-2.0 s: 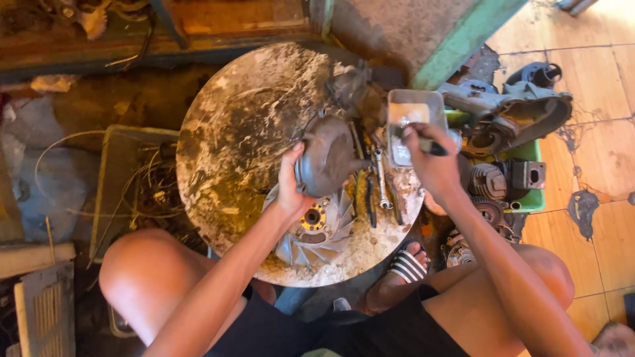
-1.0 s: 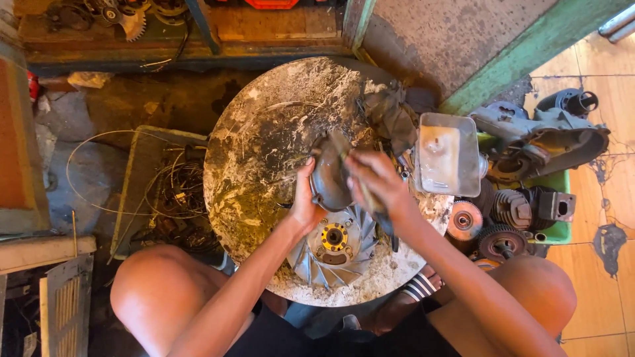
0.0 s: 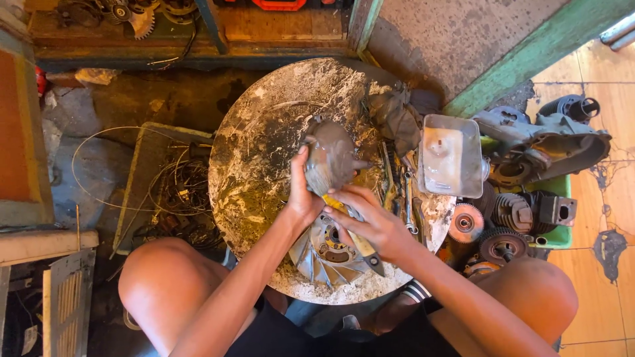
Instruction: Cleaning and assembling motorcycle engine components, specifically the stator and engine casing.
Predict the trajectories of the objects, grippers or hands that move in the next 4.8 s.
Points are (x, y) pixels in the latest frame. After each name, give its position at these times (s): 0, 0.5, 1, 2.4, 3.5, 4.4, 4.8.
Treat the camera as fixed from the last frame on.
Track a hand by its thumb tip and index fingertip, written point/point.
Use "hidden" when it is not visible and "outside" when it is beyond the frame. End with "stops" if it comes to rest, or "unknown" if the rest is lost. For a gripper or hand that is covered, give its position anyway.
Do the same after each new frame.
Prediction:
round gray metal engine cover: (329, 159) (318, 156) (315, 154) (302, 150) (307, 152) (308, 157) (313, 158)
paintbrush with yellow and black handle: (349, 226) (355, 209) (345, 223) (351, 229) (370, 211) (351, 227) (398, 175)
left hand: (301, 139)/(344, 140) (274, 148)/(319, 136) (270, 144)/(321, 133) (254, 148)/(300, 130) (260, 153)/(304, 133) (258, 158)/(303, 137) (271, 151)/(311, 133)
right hand: (338, 223)/(330, 217) (347, 211)/(340, 200) (337, 230)/(327, 216) (340, 235)/(333, 222) (354, 212)/(351, 201) (336, 219)/(329, 210) (390, 169)/(387, 152)

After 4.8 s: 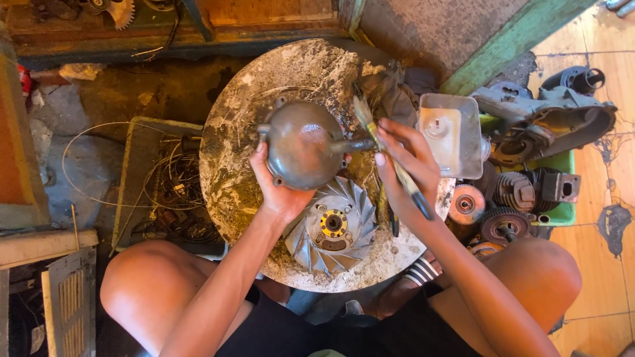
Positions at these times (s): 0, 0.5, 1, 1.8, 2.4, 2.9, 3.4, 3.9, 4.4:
round gray metal engine cover: (304, 145) (320, 142) (344, 139) (352, 149) (337, 154) (331, 149) (340, 141) (341, 143) (335, 139)
paintbrush with yellow and black handle: (391, 159) (356, 166) (378, 166) (416, 176) (451, 151) (446, 159) (455, 144) (360, 181) (347, 187)
left hand: (258, 140)/(300, 119) (285, 137)/(327, 124) (304, 133)/(323, 112) (301, 154)/(328, 146) (281, 156)/(319, 150) (275, 156)/(310, 148) (287, 137)/(320, 138) (296, 140)/(325, 136) (293, 141)/(318, 138)
right hand: (383, 153)/(379, 135) (327, 193)/(339, 143) (356, 184)/(374, 141) (388, 149)/(382, 168) (438, 144)/(439, 145) (433, 160)/(431, 162) (453, 130)/(441, 127) (341, 178)/(334, 175) (331, 185)/(324, 184)

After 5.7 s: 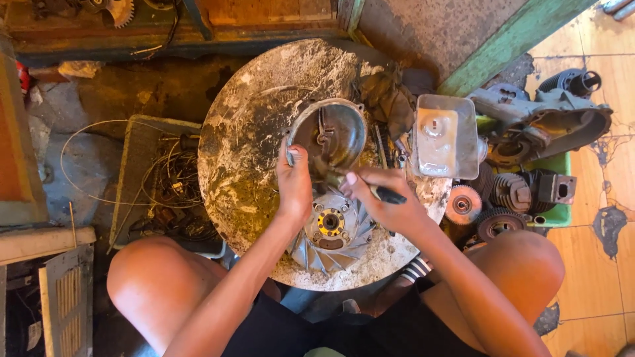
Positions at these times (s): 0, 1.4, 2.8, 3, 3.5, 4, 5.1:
round gray metal engine cover: (328, 137) (336, 153) (331, 159) (339, 158) (328, 152) stops
paintbrush with yellow and black handle: (359, 184) (370, 184) (355, 186) (346, 201) (362, 197) (358, 196) (367, 196)
left hand: (301, 144)/(292, 133) (316, 141)/(314, 149) (295, 133)/(312, 150) (299, 137)/(311, 152) (300, 148)/(296, 139) (290, 153)/(293, 145) (286, 151)/(289, 138)
right hand: (351, 179)/(349, 199) (356, 180)/(357, 184) (337, 186)/(335, 190) (328, 197)/(324, 205) (344, 190)/(336, 204) (341, 192)/(342, 210) (360, 195)/(358, 209)

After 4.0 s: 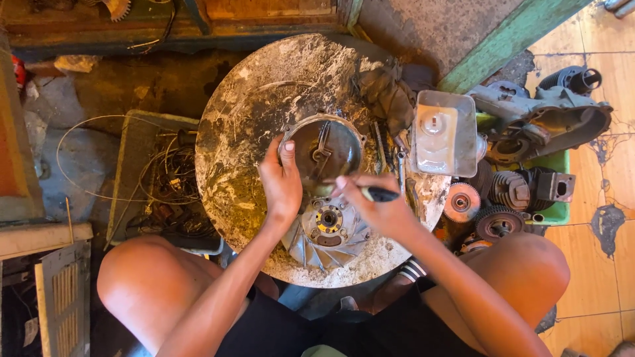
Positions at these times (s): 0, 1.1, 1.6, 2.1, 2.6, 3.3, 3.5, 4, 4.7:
round gray metal engine cover: (323, 152) (324, 148) (324, 152) (348, 160) (341, 162) (339, 155) (327, 151) (312, 146) (291, 128)
paintbrush with yellow and black handle: (357, 191) (366, 191) (372, 185) (343, 205) (342, 201) (343, 197) (352, 204) (363, 199) (360, 208)
left hand: (288, 148)/(292, 140) (284, 147)/(288, 133) (288, 152)/(286, 137) (306, 153)/(316, 152) (293, 150)/(319, 166) (298, 144)/(317, 148) (286, 139)/(295, 135) (275, 143)/(289, 144) (253, 142)/(263, 139)
right hand: (340, 187)/(340, 205) (359, 190)/(357, 204) (360, 178)/(361, 194) (323, 210)/(323, 203) (326, 206)/(325, 206) (329, 202)/(323, 207) (337, 200)/(336, 209) (351, 200)/(350, 203) (352, 218)/(351, 221)

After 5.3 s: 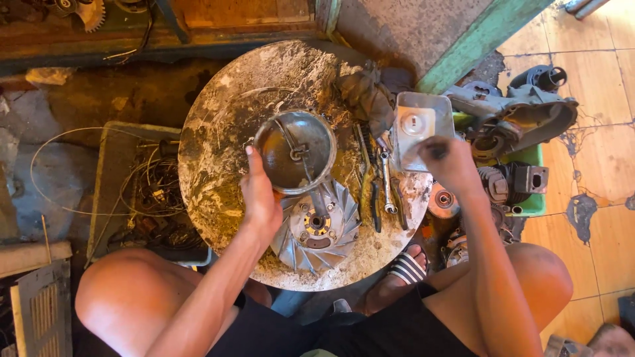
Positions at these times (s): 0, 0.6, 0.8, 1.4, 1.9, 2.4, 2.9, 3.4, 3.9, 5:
round gray metal engine cover: (295, 152) (322, 162) (325, 162) (323, 163) (316, 162) (321, 161) (313, 159) (325, 164) (336, 166) (331, 161)
paintbrush with yellow and black handle: (427, 151) (362, 186) (354, 195) (347, 181) (346, 202) (358, 192) (346, 199) (370, 182) (342, 193) (355, 208)
left hand: (252, 143)/(266, 162) (299, 150)/(313, 171) (295, 161)/(307, 179) (299, 157)/(306, 168) (297, 157)/(294, 164) (297, 161)/(289, 158) (289, 159)/(283, 154) (298, 155)/(308, 168) (294, 161)/(307, 167) (297, 155)/(312, 163)
right hand: (415, 153)/(415, 153) (349, 186)/(348, 184) (342, 187)/(338, 179) (343, 182)/(340, 177) (334, 200)/(334, 214) (351, 184)/(345, 196) (338, 200)/(338, 202) (358, 179)/(349, 185) (334, 192)/(329, 196) (337, 208)/(336, 216)

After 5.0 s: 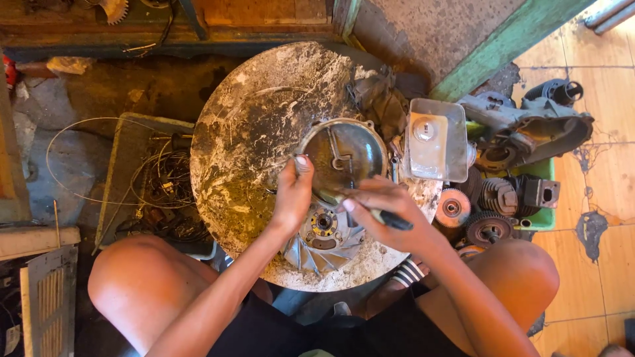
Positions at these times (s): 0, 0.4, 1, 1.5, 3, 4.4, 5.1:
round gray metal engine cover: (342, 162) (328, 154) (334, 167) (335, 168) (324, 164) (332, 167) (316, 155)
paintbrush with yellow and black handle: (365, 209) (369, 203) (362, 186) (362, 187) (366, 197) (372, 177) (367, 202)
left hand: (309, 154)/(323, 163) (295, 154)/(303, 150) (302, 164)/(312, 172) (306, 168)/(318, 188) (302, 166)/(304, 173) (302, 168)/(311, 187) (290, 154)/(297, 163)
right hand: (347, 208)/(346, 217) (359, 200)/(358, 216) (351, 179)/(354, 181) (347, 184)/(352, 185) (351, 185)/(356, 210) (355, 173)/(362, 185) (356, 194)/(352, 208)

